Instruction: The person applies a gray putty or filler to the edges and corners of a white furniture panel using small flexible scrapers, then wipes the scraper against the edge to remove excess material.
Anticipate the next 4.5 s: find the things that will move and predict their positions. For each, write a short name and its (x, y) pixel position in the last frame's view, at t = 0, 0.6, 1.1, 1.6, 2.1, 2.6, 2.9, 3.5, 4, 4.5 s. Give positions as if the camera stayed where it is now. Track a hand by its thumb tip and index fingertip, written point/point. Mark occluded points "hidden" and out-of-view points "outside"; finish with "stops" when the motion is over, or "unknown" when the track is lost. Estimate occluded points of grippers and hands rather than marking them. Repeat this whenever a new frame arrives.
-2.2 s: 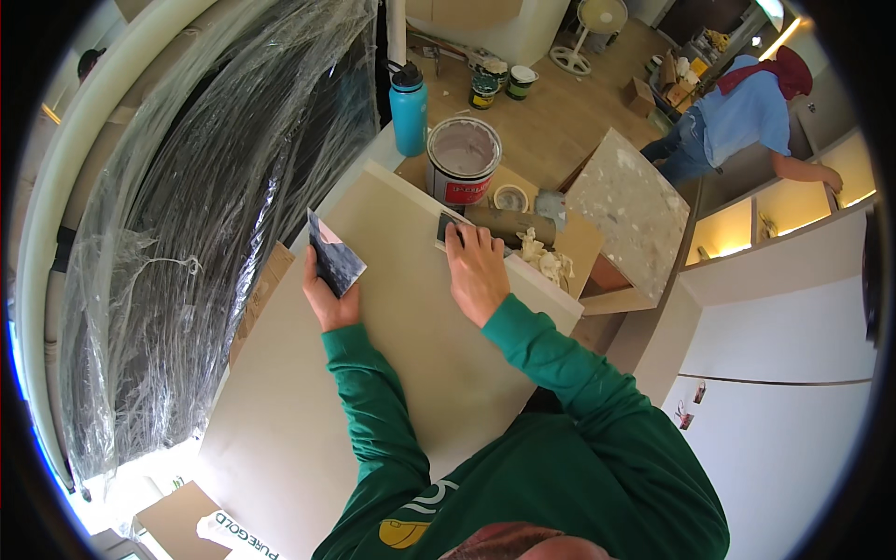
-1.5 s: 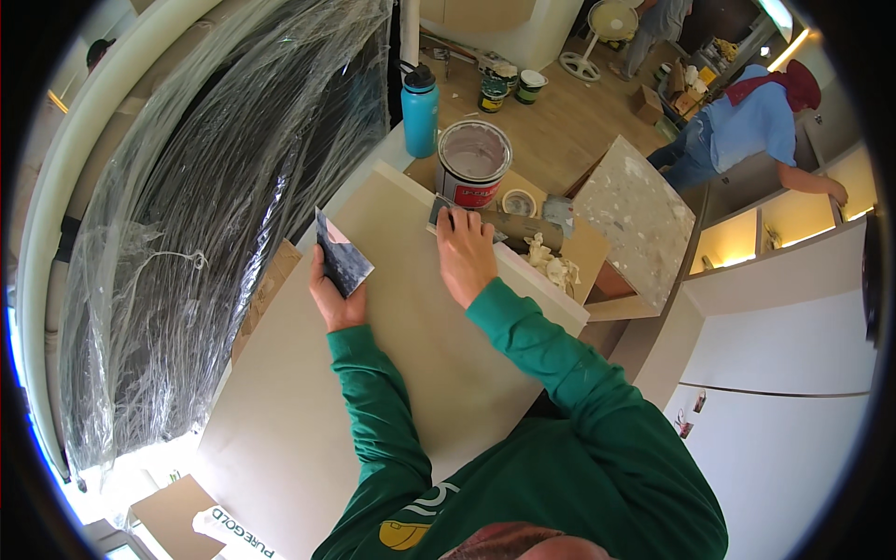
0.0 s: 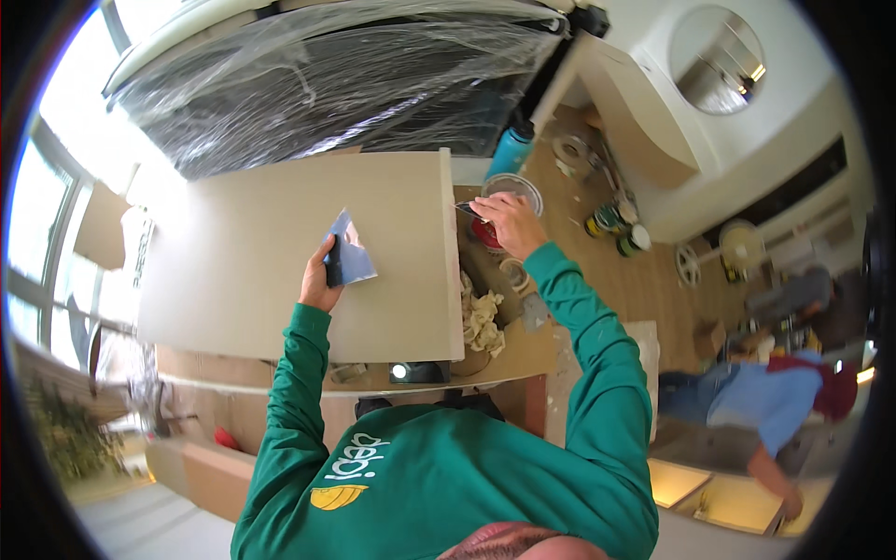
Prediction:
blue steel scraper with putty dab: (349, 253) (322, 268) (324, 266) (407, 299) (390, 266) (321, 268) (321, 273) (318, 276) (316, 276) (323, 297)
dark gray scraper: (472, 210) (458, 232) (471, 292) (488, 302) (523, 318) (459, 344) (450, 355) (438, 327) (439, 262) (441, 231)
left hand: (330, 236)/(341, 234) (302, 258)/(310, 252) (304, 256)/(311, 250) (387, 273)/(403, 272) (383, 237)/(394, 250) (317, 262)/(322, 267) (315, 264)/(319, 270) (313, 266)/(319, 274) (309, 268)/(319, 278) (310, 272)/(323, 284)
right hand: (492, 219)/(474, 203) (480, 232)/(462, 231) (489, 304)/(470, 300) (506, 338)/(485, 319) (521, 342)/(524, 325) (465, 362)/(470, 344) (450, 382)/(457, 353) (443, 361)/(448, 330) (444, 293)/(445, 272) (442, 245)/(443, 241)

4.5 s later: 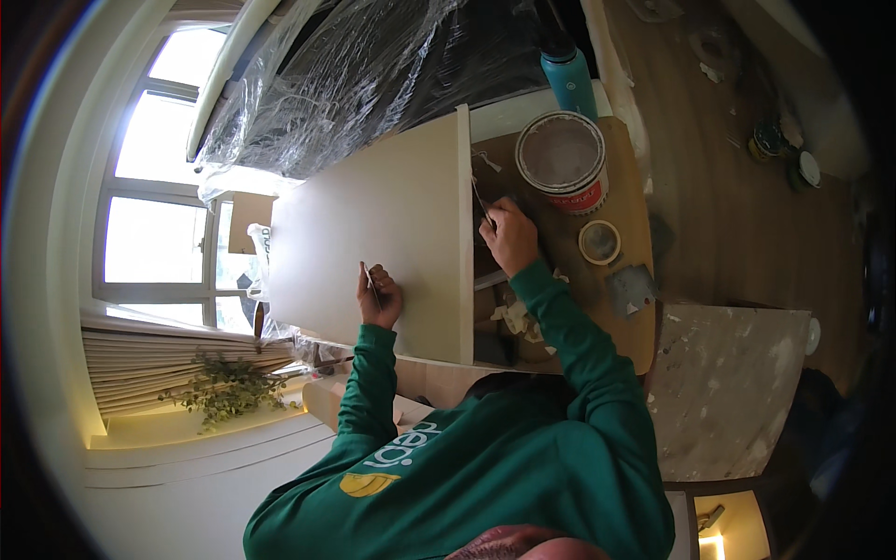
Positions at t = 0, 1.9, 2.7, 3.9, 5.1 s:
blue steel scraper with putty dab: (371, 286) (492, 516) (385, 354) (412, 136) (413, 135)
dark gray scraper: (482, 204) (623, 489) (411, 332) (490, 141) (481, 148)
left hand: (358, 265)/(368, 275) (447, 516)/(485, 475) (342, 325)/(385, 311) (390, 129)/(406, 124) (389, 129)/(405, 123)
right hand: (484, 222)/(487, 216) (639, 533)/(672, 492) (486, 388)/(400, 377) (510, 145)/(491, 139) (504, 150)/(486, 149)

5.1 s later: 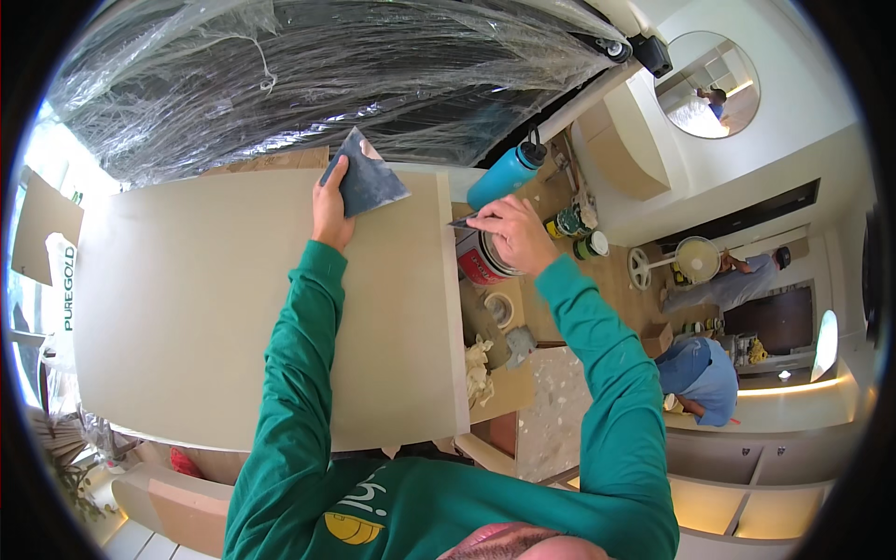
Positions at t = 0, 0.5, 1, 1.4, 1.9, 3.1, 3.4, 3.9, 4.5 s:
dark gray scraper: (466, 223) (469, 205) (463, 204) (468, 233) (461, 191) (462, 219) (467, 236) (461, 178) (470, 182)
right hand: (495, 232)/(474, 225) (491, 226)/(468, 214) (488, 217)/(467, 206) (492, 246)/(468, 241) (486, 206)/(462, 195) (484, 236)/(465, 222) (484, 259)/(464, 247) (485, 196)/(463, 180) (492, 199)/(472, 184)

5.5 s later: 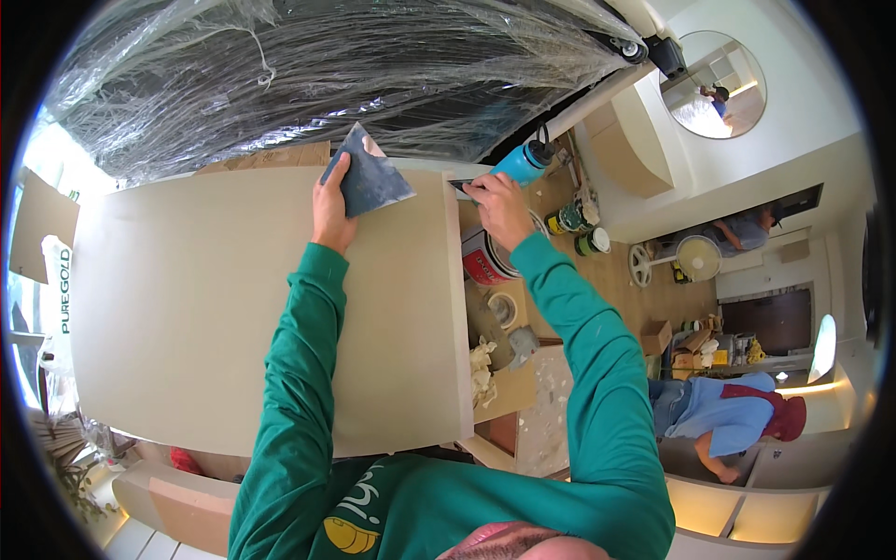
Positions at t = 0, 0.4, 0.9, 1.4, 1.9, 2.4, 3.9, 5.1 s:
dark gray scraper: (465, 185) (463, 187) (464, 181) (475, 180) (462, 202) (462, 186) (474, 205) (472, 286)
right hand: (482, 201)/(466, 187) (480, 208)/(462, 194) (487, 200)/(467, 184) (500, 198)/(479, 182) (487, 216)/(467, 208) (480, 206)/(462, 193) (499, 219)/(479, 210) (498, 303)/(477, 294)

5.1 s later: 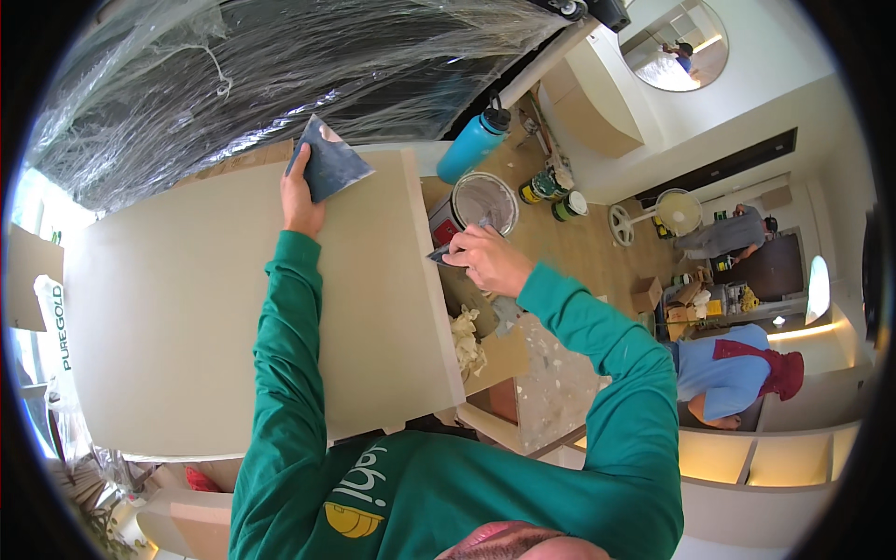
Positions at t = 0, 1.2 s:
blue steel scraper with putty dab: (330, 161) (316, 391)
dark gray scraper: (444, 255) (443, 305)
left hand: (305, 147)/(317, 145) (300, 384)/(311, 372)
right hand: (472, 268)/(450, 262) (448, 324)/(450, 305)

